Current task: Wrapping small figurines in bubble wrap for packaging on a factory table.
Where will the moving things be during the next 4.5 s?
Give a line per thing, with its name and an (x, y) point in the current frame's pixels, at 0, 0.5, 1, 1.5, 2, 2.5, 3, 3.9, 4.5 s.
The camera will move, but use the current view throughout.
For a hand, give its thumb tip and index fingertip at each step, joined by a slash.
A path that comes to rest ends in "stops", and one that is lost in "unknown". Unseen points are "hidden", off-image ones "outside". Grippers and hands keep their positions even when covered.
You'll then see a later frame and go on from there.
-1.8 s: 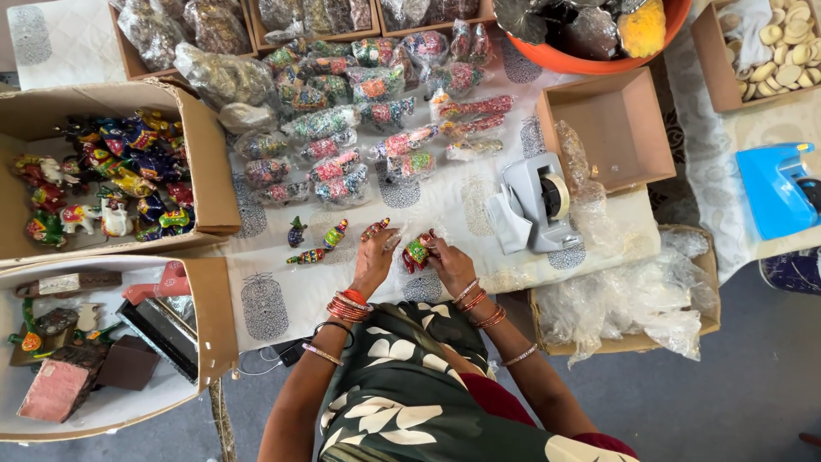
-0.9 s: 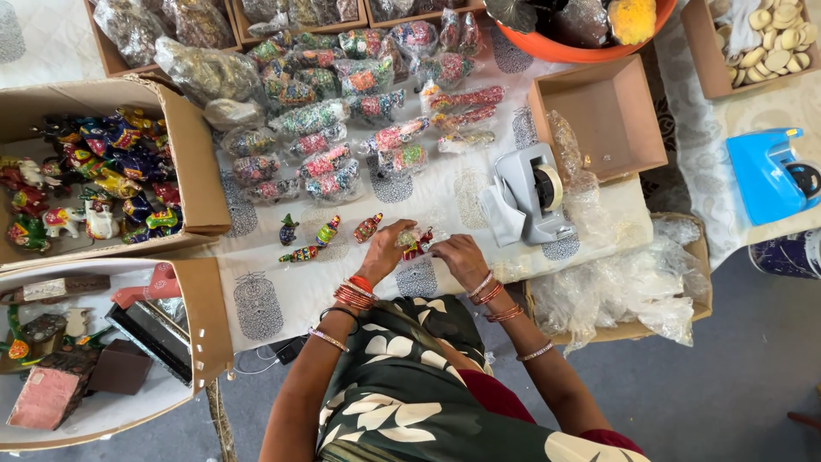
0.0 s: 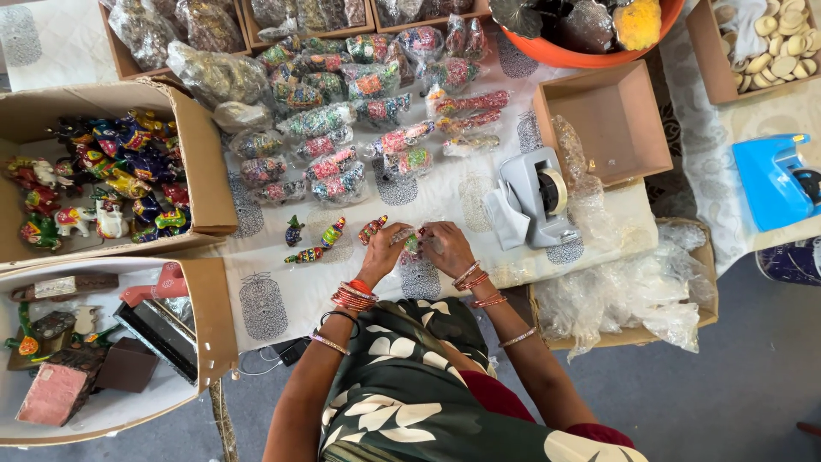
clear bubble wrap sheet: (414, 246) (421, 239) (409, 241) (412, 238) (412, 237) (417, 235) (418, 228) (412, 236) (418, 247)
red and gold elephant figurine: (372, 230) (372, 230) (372, 230) (372, 230) (372, 230) (372, 230) (372, 230) (369, 216) (358, 217)
left hand: (406, 239)/(409, 227) (413, 250)/(414, 227) (401, 250)/(401, 226) (392, 254)/(397, 236) (400, 267)/(409, 248) (412, 276)/(422, 254) (428, 284)/(420, 258) (411, 250)/(387, 226) (421, 253)/(397, 238)
right hand: (422, 245)/(425, 233) (421, 244)/(425, 233) (419, 252)/(416, 246) (415, 260)/(404, 243) (413, 266)/(400, 252) (417, 268)/(409, 252) (440, 244)/(438, 236) (420, 234)/(434, 224) (453, 234)/(454, 226)

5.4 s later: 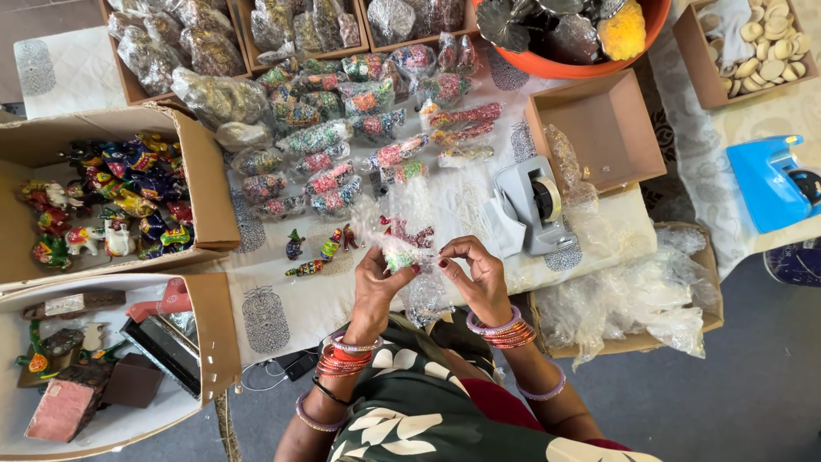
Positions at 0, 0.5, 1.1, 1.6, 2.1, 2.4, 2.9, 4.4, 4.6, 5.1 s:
red and green painted animal figurine: (402, 248) (397, 252) (395, 259) (394, 263) (401, 267) (405, 269) (402, 268) (413, 260) (411, 265) (398, 269)
clear bubble wrap sheet: (408, 254) (407, 258) (400, 266) (396, 273) (402, 280) (401, 278) (396, 270) (417, 258) (418, 261) (409, 269)
left hand: (415, 270)/(404, 245) (406, 274)/(400, 243) (404, 286)/(395, 253) (404, 290)/(394, 250) (404, 298)/(395, 256) (406, 303)/(419, 286) (389, 293)/(401, 273) (422, 281)/(408, 243) (418, 277)/(410, 247) (422, 276)/(405, 257)
right hand: (441, 266)/(443, 257) (442, 262)/(443, 256) (440, 261)/(443, 258) (434, 266)/(436, 263) (439, 279)/(425, 247) (441, 285)/(416, 246) (452, 260)/(439, 236) (439, 266)/(453, 244) (438, 271)/(455, 231) (418, 314)/(447, 269)

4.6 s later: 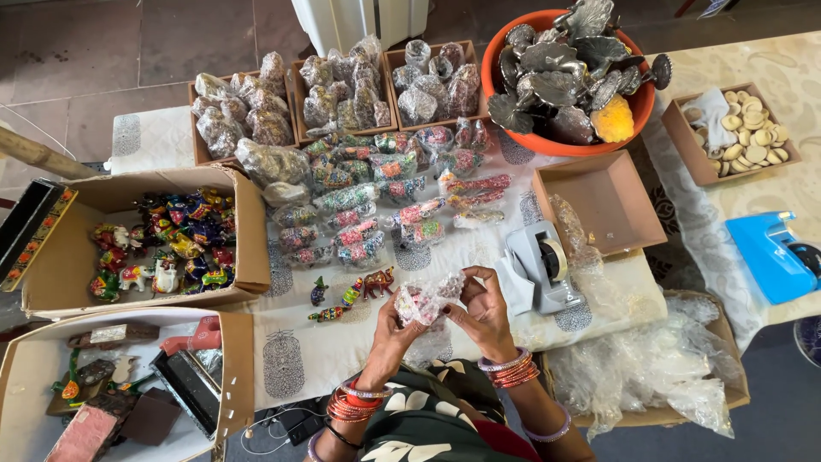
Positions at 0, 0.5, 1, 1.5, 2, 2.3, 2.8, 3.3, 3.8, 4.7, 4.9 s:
left hand: (428, 316)/(422, 289) (432, 314)/(417, 297) (446, 333)/(418, 305) (428, 328)/(422, 316) (430, 327)/(424, 308) (433, 329)/(429, 296) (428, 318)/(429, 286) (432, 317)/(422, 289) (432, 314)/(419, 286) (430, 317)/(419, 300) (427, 314)/(417, 297)
right hand: (446, 308)/(463, 273) (425, 341)/(452, 299) (433, 305)/(448, 302) (441, 313)/(456, 266) (439, 324)/(423, 288) (445, 308)/(436, 293) (443, 302)/(442, 285) (463, 294)/(456, 283) (464, 303)/(456, 299) (444, 333)/(429, 281) (439, 315)/(434, 293)

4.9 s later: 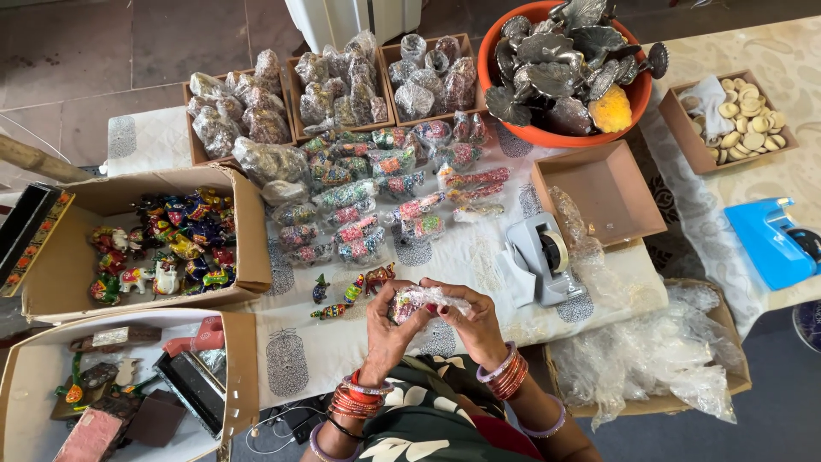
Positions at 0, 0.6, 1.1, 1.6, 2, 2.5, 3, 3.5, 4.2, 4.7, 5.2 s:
red and green painted animal figurine: (413, 303) (409, 298) (412, 301) (409, 310) (412, 312) (421, 306) (428, 308) (426, 286) (434, 275) (431, 285) (439, 289)
clear bubble wrap sheet: (426, 302) (412, 298) (416, 301) (410, 310) (416, 313) (423, 306) (430, 308) (429, 285) (436, 277) (437, 288) (445, 291)
left hand: (429, 312)/(418, 295) (410, 308)/(413, 280) (419, 309)/(416, 285) (400, 327)/(404, 295) (402, 329)/(406, 294) (412, 320)/(413, 282) (426, 334)/(420, 274) (433, 308)/(408, 253) (441, 299)/(419, 253) (440, 304)/(424, 265) (447, 311)/(432, 274)
right hand: (441, 312)/(435, 290) (426, 314)/(423, 308) (423, 322)/(418, 316) (414, 357)/(411, 339) (423, 337)/(445, 320) (433, 328)/(429, 289) (441, 329)/(441, 296) (440, 304)/(441, 281) (449, 292)/(450, 273) (547, 293)/(553, 281) (597, 292)/(588, 282)

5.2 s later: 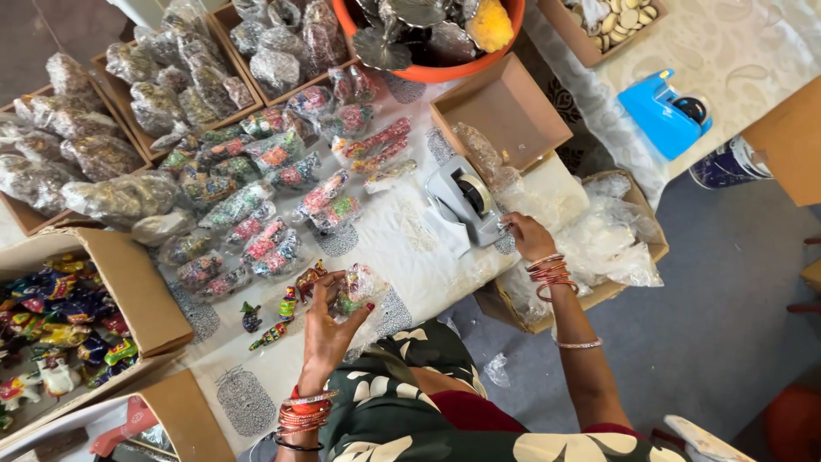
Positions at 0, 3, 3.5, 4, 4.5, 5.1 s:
red and green painted animal figurine: (354, 287) (263, 286) (284, 287) (296, 294) (299, 296) (307, 311)
clear bubble wrap sheet: (362, 287) (269, 278) (290, 287) (304, 302) (306, 302) (312, 319)
left hand: (370, 307)/(343, 274) (281, 304)/(237, 271) (302, 306)/(261, 267) (315, 320)/(292, 264) (321, 318)/(299, 264) (330, 337)/(307, 275)

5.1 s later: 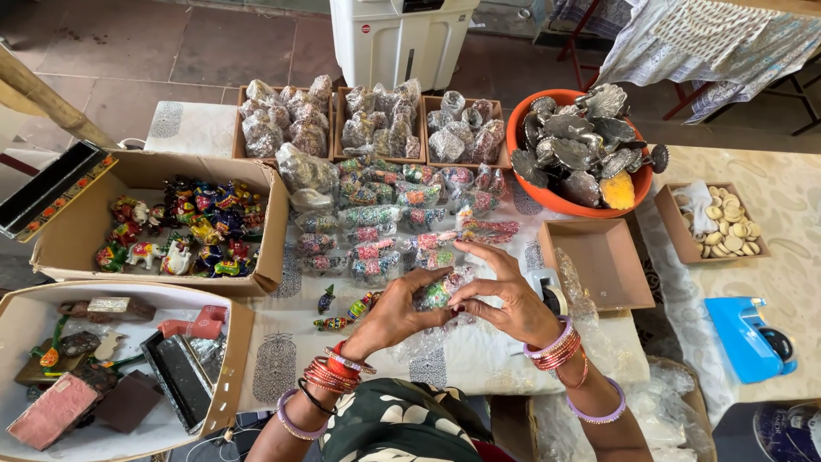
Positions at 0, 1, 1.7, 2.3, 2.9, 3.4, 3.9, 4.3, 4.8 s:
red and green painted animal figurine: (440, 291) (451, 308) (425, 288) (420, 275) (444, 309) stops
clear bubble wrap sheet: (440, 299) (456, 308) (428, 301) (429, 292) (453, 317) (463, 307) (456, 308) stops
left hand: (448, 319)/(447, 269) (456, 339)/(460, 283) (434, 307)/(424, 266) (414, 291)/(413, 270) (432, 304)/(439, 304) (449, 336)/(440, 291) (445, 332)/(442, 291) (447, 333)/(439, 294) (436, 334)/(442, 306)
right hand: (460, 312)/(454, 301) (464, 318)/(448, 284) (495, 295)/(492, 265) (471, 323)/(468, 297) (459, 330)/(458, 293) (451, 318)/(456, 301) (450, 332)/(468, 295) (457, 323)/(467, 296) (463, 315)/(460, 304)

